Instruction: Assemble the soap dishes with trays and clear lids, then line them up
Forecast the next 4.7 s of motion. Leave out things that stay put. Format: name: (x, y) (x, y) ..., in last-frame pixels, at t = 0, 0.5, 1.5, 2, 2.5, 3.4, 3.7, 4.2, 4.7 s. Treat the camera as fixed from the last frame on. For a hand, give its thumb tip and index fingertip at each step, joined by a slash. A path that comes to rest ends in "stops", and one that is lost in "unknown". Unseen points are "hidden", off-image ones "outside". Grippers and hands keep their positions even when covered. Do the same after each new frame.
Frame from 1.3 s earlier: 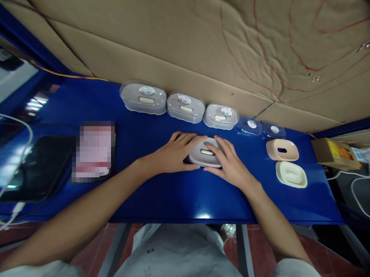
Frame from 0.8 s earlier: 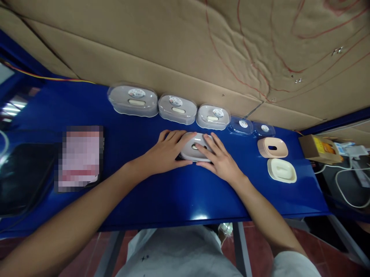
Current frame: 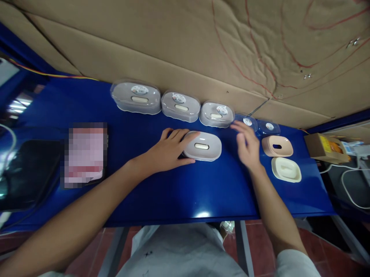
grey soap dish with white tray: (202, 146) (203, 149) (203, 153) (205, 151) (247, 134) (246, 123) stops
clear lid with sticker: (246, 124) (244, 134) (204, 152) (206, 149) (248, 132) (247, 120) stops
cream oval soap tray: (286, 169) (286, 169) (286, 169) (286, 169) (286, 169) (286, 169) (241, 163) (211, 150) (208, 153)
pink slotted soap dish: (277, 146) (277, 146) (277, 146) (277, 146) (277, 146) (277, 146) (277, 146) (278, 146) (238, 142)
left hand: (193, 159)/(199, 135) (194, 160)/(201, 135) (196, 166)/(201, 133) (196, 165)/(200, 128) (197, 162)/(203, 135) (196, 162)/(203, 138) (196, 163)/(205, 143) (198, 165)/(200, 157) (194, 161)/(195, 155)
right hand: (235, 138)/(230, 127) (235, 142)/(249, 123) (207, 168)/(205, 144) (209, 165)/(206, 144) (249, 143)/(250, 129) unknown

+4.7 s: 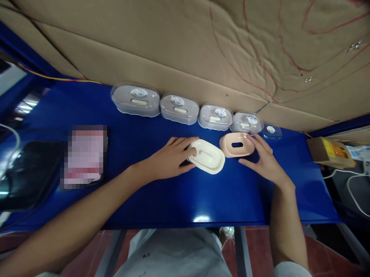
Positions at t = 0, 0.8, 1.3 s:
pink slotted soap dish: (237, 145) (209, 155) (209, 154)
left hand: (192, 163)/(193, 158) (202, 171)/(201, 132) (200, 169)/(203, 138)
right hand: (239, 160)/(246, 136) (211, 172)/(216, 144) (210, 171)/(217, 142)

